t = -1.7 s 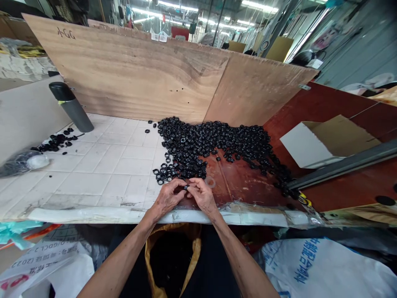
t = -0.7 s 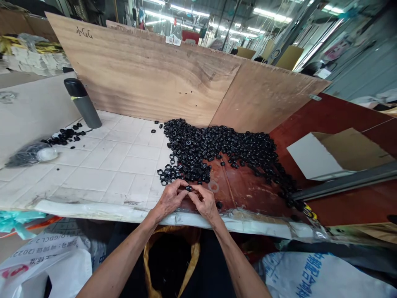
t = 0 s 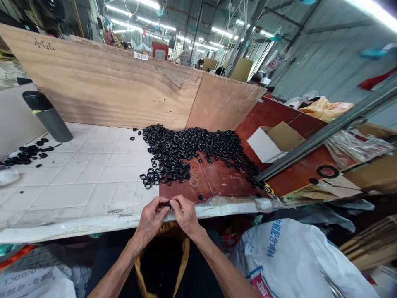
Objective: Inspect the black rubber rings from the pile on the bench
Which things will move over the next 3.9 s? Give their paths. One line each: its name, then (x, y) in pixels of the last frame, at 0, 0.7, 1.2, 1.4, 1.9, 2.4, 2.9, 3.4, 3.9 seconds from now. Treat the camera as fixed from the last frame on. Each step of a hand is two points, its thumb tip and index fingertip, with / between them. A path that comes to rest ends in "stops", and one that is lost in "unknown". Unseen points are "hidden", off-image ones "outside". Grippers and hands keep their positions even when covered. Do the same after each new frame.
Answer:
black rubber ring: (167, 204) (169, 223) (169, 230) (169, 233) hidden hidden hidden hidden hidden
black rubber ring: (200, 197) (200, 197) (200, 197) (200, 197) (200, 197) (203, 199) (180, 192) (173, 191) (173, 192)
left hand: (170, 206)/(170, 202) (170, 226)/(171, 221) (164, 245)/(177, 240) (168, 237)/(172, 232) (161, 248)/(172, 242) (171, 192)/(169, 186) (170, 192)/(171, 186) (173, 192)/(172, 187) (174, 194)/(174, 189)
right hand: (174, 202)/(170, 203) (173, 218)/(173, 224) (170, 232)/(172, 239) (172, 230)/(172, 233) (168, 236)/(172, 244) (201, 201)/(202, 195) (178, 193)/(179, 190) (176, 192)/(176, 187) (177, 190)/(176, 187)

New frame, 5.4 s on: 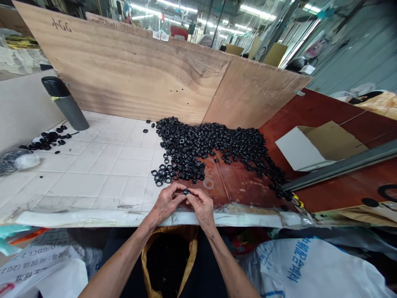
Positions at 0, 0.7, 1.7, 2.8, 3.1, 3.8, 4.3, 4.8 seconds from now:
black rubber ring: hidden hidden hidden (194, 182) (193, 184) (178, 189) stops
left hand: (186, 195)/(187, 190) (186, 197)/(188, 192) (185, 194)/(185, 190) (170, 190)/(171, 183) (170, 188)/(172, 190) (176, 192)/(177, 186) (178, 192)/(180, 187) (178, 192)/(181, 187)
right hand: (188, 194)/(187, 190) (190, 192)/(188, 199) (190, 194)/(188, 192) (195, 191)/(196, 183) (194, 185)/(191, 181) (181, 192)/(179, 187) stops

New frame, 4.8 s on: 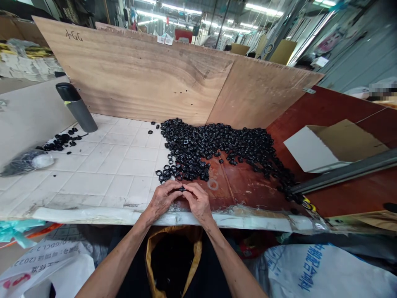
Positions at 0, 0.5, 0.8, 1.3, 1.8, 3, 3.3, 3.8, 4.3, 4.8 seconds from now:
right hand: (185, 191)/(181, 187) (185, 187)/(182, 196) (185, 190)/(182, 189) (188, 188)/(185, 200) (184, 191)/(182, 190) (191, 185)/(188, 181) (187, 188)/(186, 184) (184, 190)/(181, 186) (184, 188)/(181, 186) (184, 186)/(183, 192)

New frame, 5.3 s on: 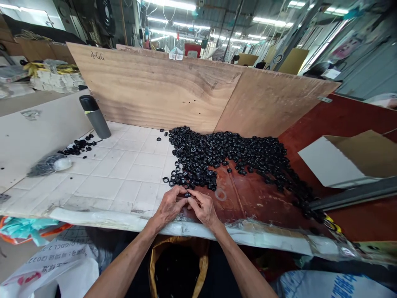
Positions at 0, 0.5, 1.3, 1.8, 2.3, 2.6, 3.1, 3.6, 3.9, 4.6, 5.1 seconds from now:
left hand: (186, 199)/(188, 194) (186, 198)/(187, 193) (187, 221)/(183, 221) (187, 192)/(187, 189) (182, 202)/(186, 198) (182, 203)/(188, 196) (190, 206)/(189, 199) stops
right hand: (189, 197)/(185, 193) (190, 197)/(189, 202) (192, 204)/(193, 208) (203, 191)/(203, 179) (193, 207)/(189, 196) (194, 207)/(191, 203) (195, 204)/(196, 206) (195, 204)/(196, 201) (194, 204)/(193, 199) (193, 201)/(193, 204) (193, 204)/(191, 201)

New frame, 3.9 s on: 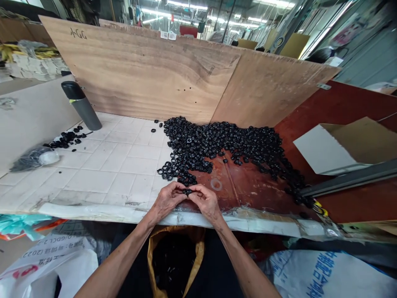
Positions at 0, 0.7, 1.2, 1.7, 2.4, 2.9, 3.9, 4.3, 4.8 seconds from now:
black rubber ring: (187, 191) (186, 193) (188, 192) (187, 191) (186, 192) (187, 195) (187, 201) (187, 218) (182, 222)
left hand: (187, 196)/(186, 190) (186, 196)/(188, 193) (186, 194)/(187, 191) (185, 195)/(187, 191) (185, 194)/(185, 192) (186, 198)/(187, 195) (187, 205)/(186, 200) (180, 224)/(191, 218) (181, 227)/(184, 221)
right hand: (190, 195)/(189, 190) (189, 192)/(188, 195) (189, 195)/(187, 192) (190, 194)/(186, 192) (190, 195)/(188, 195) (191, 193)/(190, 199) (191, 203)/(189, 204) (183, 206)/(187, 219) (185, 219)/(185, 223)

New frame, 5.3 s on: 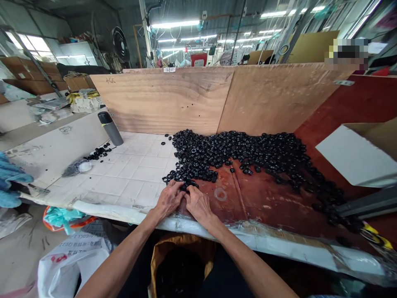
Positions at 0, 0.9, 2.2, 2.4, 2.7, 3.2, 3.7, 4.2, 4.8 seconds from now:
right hand: (188, 194)/(187, 193) (190, 192)/(188, 189) (188, 191)/(187, 195) (189, 189)/(190, 198) (189, 191)/(186, 195) (189, 190)/(186, 188) (188, 191)/(187, 189) (187, 189)/(192, 200) (188, 190)/(189, 194)

